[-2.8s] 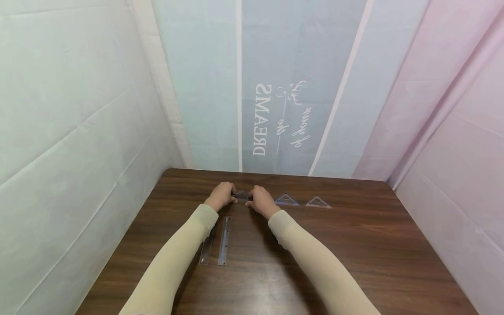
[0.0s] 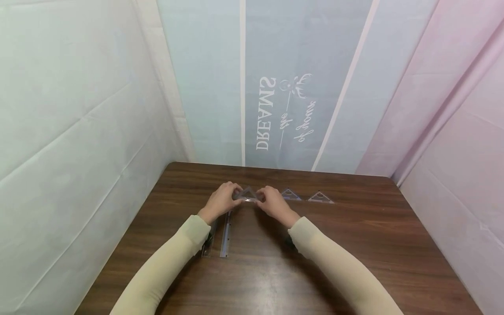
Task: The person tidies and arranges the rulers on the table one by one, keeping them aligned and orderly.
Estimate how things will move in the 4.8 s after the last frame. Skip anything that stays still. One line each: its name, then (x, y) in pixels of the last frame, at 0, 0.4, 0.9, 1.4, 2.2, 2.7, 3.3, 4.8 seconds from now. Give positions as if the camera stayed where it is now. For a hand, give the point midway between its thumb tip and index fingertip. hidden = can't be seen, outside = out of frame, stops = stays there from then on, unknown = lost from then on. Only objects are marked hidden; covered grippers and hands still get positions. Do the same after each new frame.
clear long triangular set square: (248, 195) (251, 200) (252, 210) (255, 219) (256, 230) (256, 237) (255, 244) (253, 247)
left hand: (246, 198) (248, 204) (250, 214) (253, 223) (254, 234) (253, 241) (252, 247) (250, 250)
right hand: (259, 201) (262, 207) (265, 217) (268, 226) (268, 238) (269, 245) (268, 252) (267, 254)

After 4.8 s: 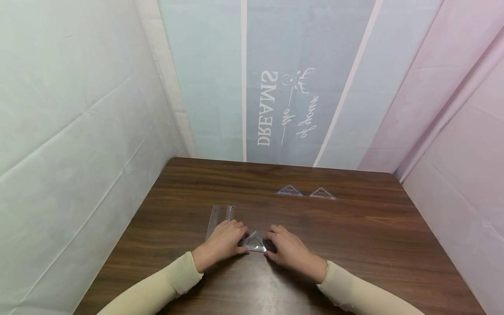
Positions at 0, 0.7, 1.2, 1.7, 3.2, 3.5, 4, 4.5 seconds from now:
left hand: (251, 246) (252, 245) (261, 233) (274, 217) (289, 196) stops
right hand: (268, 251) (269, 251) (272, 242) (286, 225) (300, 195) stops

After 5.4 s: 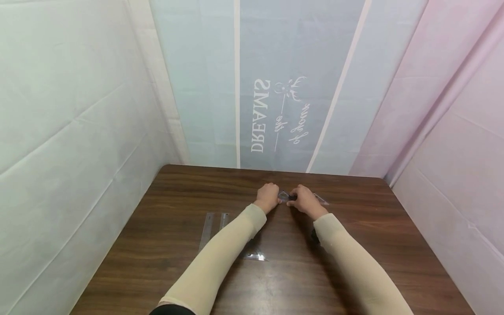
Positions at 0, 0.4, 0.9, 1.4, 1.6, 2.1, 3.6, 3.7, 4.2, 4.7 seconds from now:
blue set square with round hole: (283, 197) (283, 198) (284, 198) (284, 200) (284, 201) (284, 204) (280, 219) (280, 220) (282, 229) (285, 238)
left hand: (283, 199) (283, 201) (282, 201) (282, 203) (282, 204) (282, 205) (281, 221) (281, 223) (283, 232) (286, 241)
right hand: (293, 201) (292, 202) (293, 203) (293, 205) (293, 206) (294, 208) (291, 223) (292, 225) (294, 234) (298, 244)

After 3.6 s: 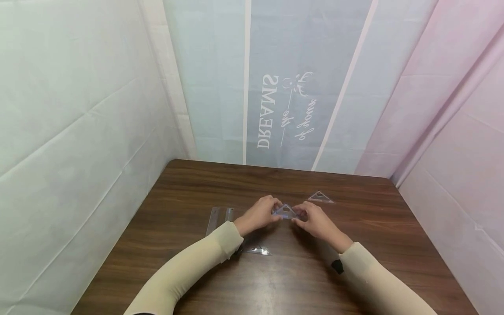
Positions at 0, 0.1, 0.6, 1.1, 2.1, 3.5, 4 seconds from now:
blue set square with round hole: (286, 212) (286, 213) (288, 221) (291, 230) (294, 244) (294, 248) (295, 248)
left hand: (286, 214) (287, 216) (288, 225) (292, 234) (292, 250) stops
right hand: (297, 217) (298, 219) (300, 227) (303, 237) (306, 250) (308, 255) (308, 254)

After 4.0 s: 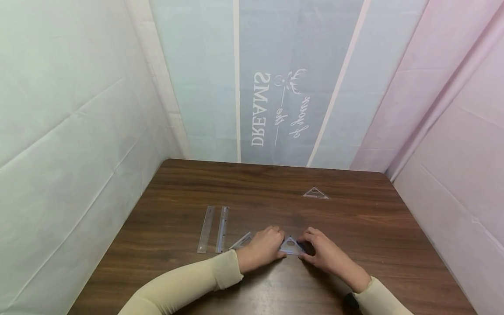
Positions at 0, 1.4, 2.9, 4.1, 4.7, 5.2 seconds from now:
left hand: (287, 252) (290, 223) (308, 202) stops
right hand: (303, 253) (311, 232) (327, 200) stops

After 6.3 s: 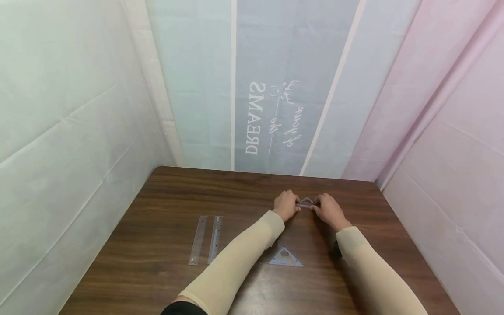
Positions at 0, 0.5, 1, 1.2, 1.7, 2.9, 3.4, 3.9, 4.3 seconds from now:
small clear triangular set square: (306, 203) (306, 203) (305, 201) (304, 200) (301, 200) (299, 208) (298, 214) (299, 220) (302, 225)
left hand: (305, 207) (305, 206) (303, 204) (304, 202) (302, 203) (299, 211) (298, 218) (300, 224) (304, 230)
right hand: (318, 208) (318, 207) (316, 206) (316, 205) (313, 205) (311, 215) (310, 220) (312, 227) (315, 231)

